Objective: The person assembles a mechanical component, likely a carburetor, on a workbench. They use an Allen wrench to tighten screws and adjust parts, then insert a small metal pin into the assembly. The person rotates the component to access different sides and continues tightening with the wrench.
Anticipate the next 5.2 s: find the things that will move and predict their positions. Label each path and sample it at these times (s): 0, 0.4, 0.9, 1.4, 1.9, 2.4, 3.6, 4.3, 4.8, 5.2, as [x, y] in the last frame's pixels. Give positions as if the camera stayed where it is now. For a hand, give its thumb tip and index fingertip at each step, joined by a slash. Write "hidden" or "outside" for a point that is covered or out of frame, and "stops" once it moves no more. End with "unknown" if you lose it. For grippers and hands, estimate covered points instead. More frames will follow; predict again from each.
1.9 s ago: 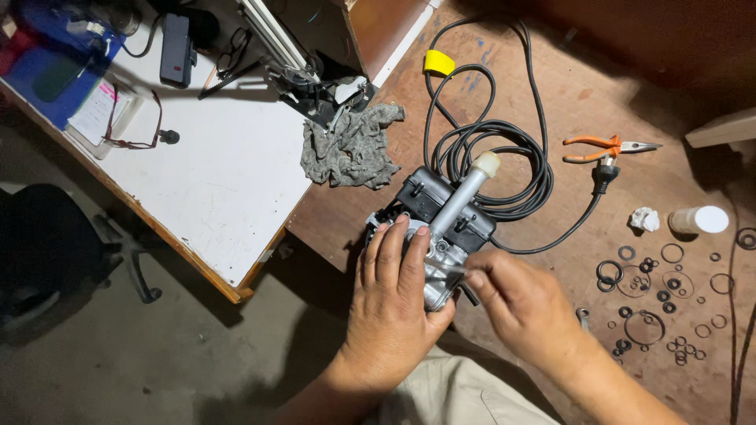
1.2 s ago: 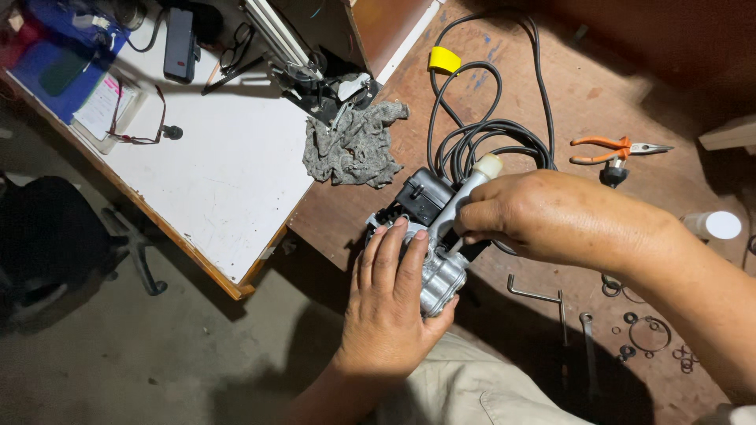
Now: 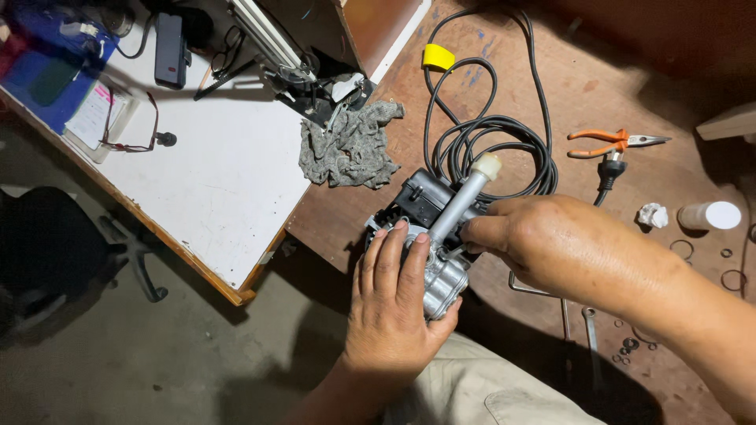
silver pump assembly with black motor housing: [435, 248] [435, 247] [435, 248] [436, 251] [424, 262] [422, 252] [393, 256] stops
steel Allen wrench: [456, 251] [453, 247] [459, 248] [464, 261] [480, 264] [496, 269] [397, 224] [410, 225] [421, 205] [414, 234]
left hand: [458, 297]/[422, 238] [458, 296]/[422, 237] [460, 296]/[422, 238] [456, 297]/[420, 237] [409, 269]/[393, 220] [397, 226]/[412, 215] [398, 230]/[400, 228] [403, 227]/[408, 225] [404, 227]/[397, 218] [402, 228]/[415, 227]
right hand: [499, 254]/[470, 247] [486, 250]/[475, 246] [466, 250]/[500, 246] [474, 266]/[501, 285] [497, 246]/[495, 272] [487, 283]/[473, 269] [393, 221]/[396, 220] [393, 241]/[417, 272] [423, 191]/[415, 197] [381, 248]/[399, 278]

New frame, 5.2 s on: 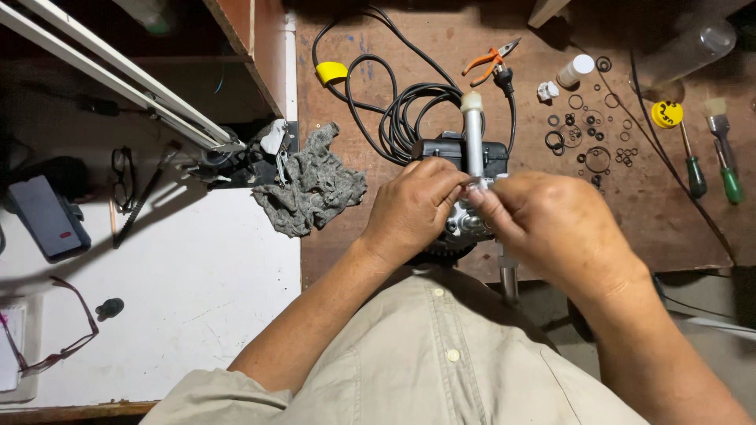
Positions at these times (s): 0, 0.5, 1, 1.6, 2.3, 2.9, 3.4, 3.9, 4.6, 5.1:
silver pump assembly with black motor housing: [465, 213] [465, 213] [466, 210] [468, 209] [464, 208] [464, 211] [474, 198] [483, 196] stops
steel Allen wrench: [478, 183] [476, 181] [474, 178] [475, 179] [476, 188] [467, 188] [437, 182] [449, 187] [456, 192] hidden
left hand: [456, 191]/[465, 183] [448, 195]/[450, 187] [455, 196]/[458, 186] [445, 198]/[454, 189] [454, 190]/[461, 185] [464, 189]/[463, 185] [436, 193]/[440, 179] [455, 191]/[441, 198] [444, 187]/[442, 190] [447, 191]/[437, 184]
right hand: [473, 205]/[498, 219] [442, 181]/[481, 175] [491, 169]/[474, 166] [493, 200]/[463, 173] [468, 211]/[462, 188] [476, 200]/[464, 161] [504, 193]/[503, 163] [492, 200]/[483, 173] stops

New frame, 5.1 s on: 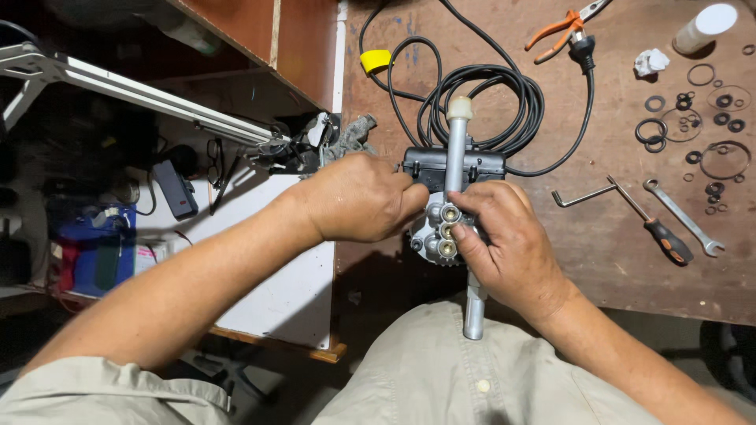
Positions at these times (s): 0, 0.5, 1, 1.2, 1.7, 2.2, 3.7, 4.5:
left hand: [417, 206]/[408, 198] [408, 209]/[394, 211] [417, 209]/[407, 220] [415, 211]/[405, 218] [410, 212]/[401, 215] [406, 200]/[403, 200] [421, 205]/[404, 214] [412, 211]/[402, 212]

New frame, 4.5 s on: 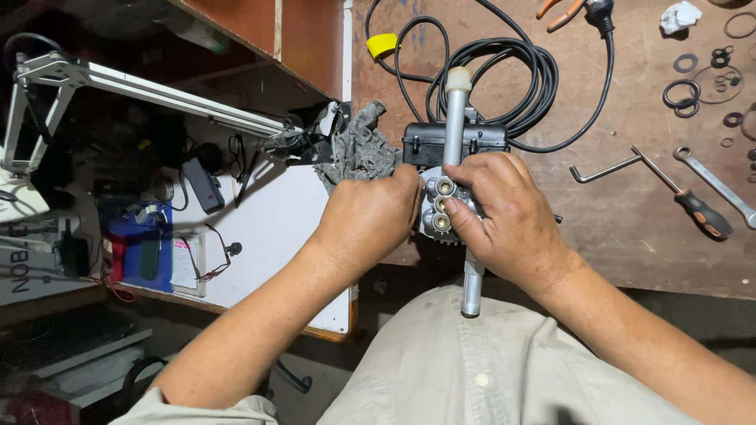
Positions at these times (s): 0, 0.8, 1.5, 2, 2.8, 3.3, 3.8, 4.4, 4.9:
steel Allen wrench: hidden hidden [413, 221] [411, 213] [406, 198] [413, 211] [419, 222] hidden hidden
left hand: [411, 191]/[401, 193] [406, 173]/[410, 175] [416, 222]/[400, 236] [414, 229]/[406, 234] [415, 208]/[391, 206] [418, 226]/[407, 244] [407, 232]/[399, 234] [415, 208]/[399, 203] [418, 226]/[405, 245]

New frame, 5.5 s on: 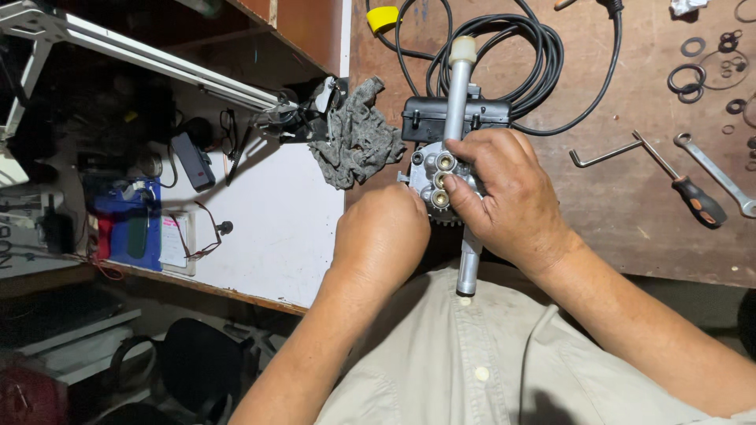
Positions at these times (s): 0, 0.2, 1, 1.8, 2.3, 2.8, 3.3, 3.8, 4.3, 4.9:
steel Allen wrench: hidden hidden hidden hidden hidden hidden hidden [410, 143] [419, 156] [420, 155]
left hand: [413, 192]/[406, 221] [415, 199]/[405, 223] [405, 185]/[397, 184] [417, 158]/[402, 173] [412, 166]/[400, 162] [408, 151]/[401, 151] [415, 159]/[404, 150] [410, 150]/[398, 147] [420, 161]/[402, 177] [421, 156]/[404, 174]

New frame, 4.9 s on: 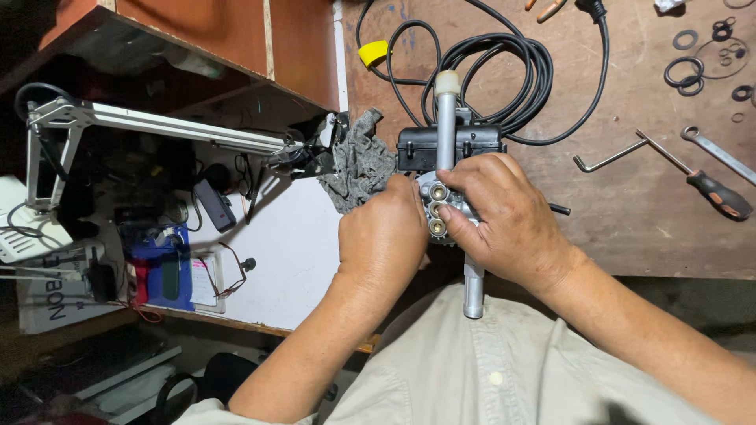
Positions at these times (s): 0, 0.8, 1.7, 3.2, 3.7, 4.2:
left hand: [415, 189]/[402, 206] [411, 202]/[401, 195] [407, 230]/[387, 237] [396, 220]/[401, 220] [418, 215]/[404, 209] [413, 223]/[412, 224]
right hand: [438, 205]/[441, 177] [440, 207]/[440, 182] [442, 209]/[445, 176] [446, 208]/[444, 175] [455, 206]/[454, 168] [457, 206]/[458, 169]

